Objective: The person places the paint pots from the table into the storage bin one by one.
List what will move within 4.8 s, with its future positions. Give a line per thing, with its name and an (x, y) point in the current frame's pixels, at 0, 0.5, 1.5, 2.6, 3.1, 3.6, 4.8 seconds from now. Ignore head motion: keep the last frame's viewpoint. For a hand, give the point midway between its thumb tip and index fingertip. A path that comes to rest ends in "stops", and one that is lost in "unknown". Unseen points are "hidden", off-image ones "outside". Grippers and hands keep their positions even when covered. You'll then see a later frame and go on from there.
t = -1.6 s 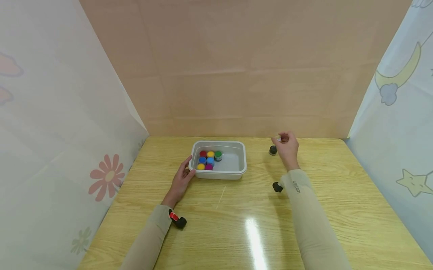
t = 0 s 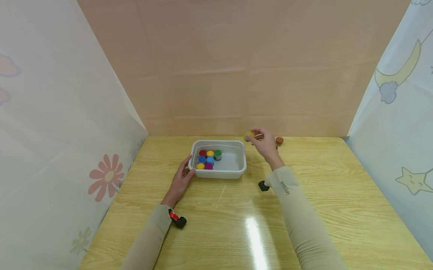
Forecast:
ochre yellow paint pot: (249, 137) (239, 140) (221, 149) (217, 155) (219, 158) (219, 160) (218, 161)
right hand: (252, 133) (243, 138) (225, 149) (219, 153) (219, 158) (219, 160) (232, 145)

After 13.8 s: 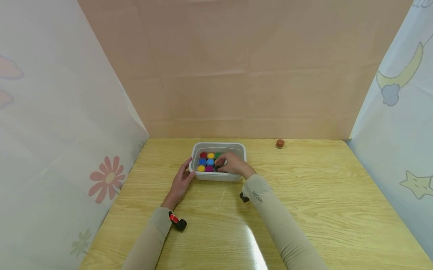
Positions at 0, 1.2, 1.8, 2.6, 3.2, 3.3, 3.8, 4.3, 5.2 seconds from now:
orange-brown paint pot: (280, 144) (280, 144) (280, 144) (282, 145) (279, 142) (278, 142) (270, 142) (261, 146) (252, 145)
right hand: (219, 169) (268, 137) (280, 145) (284, 142) (281, 141) (279, 140) (273, 140) (265, 142) (256, 141)

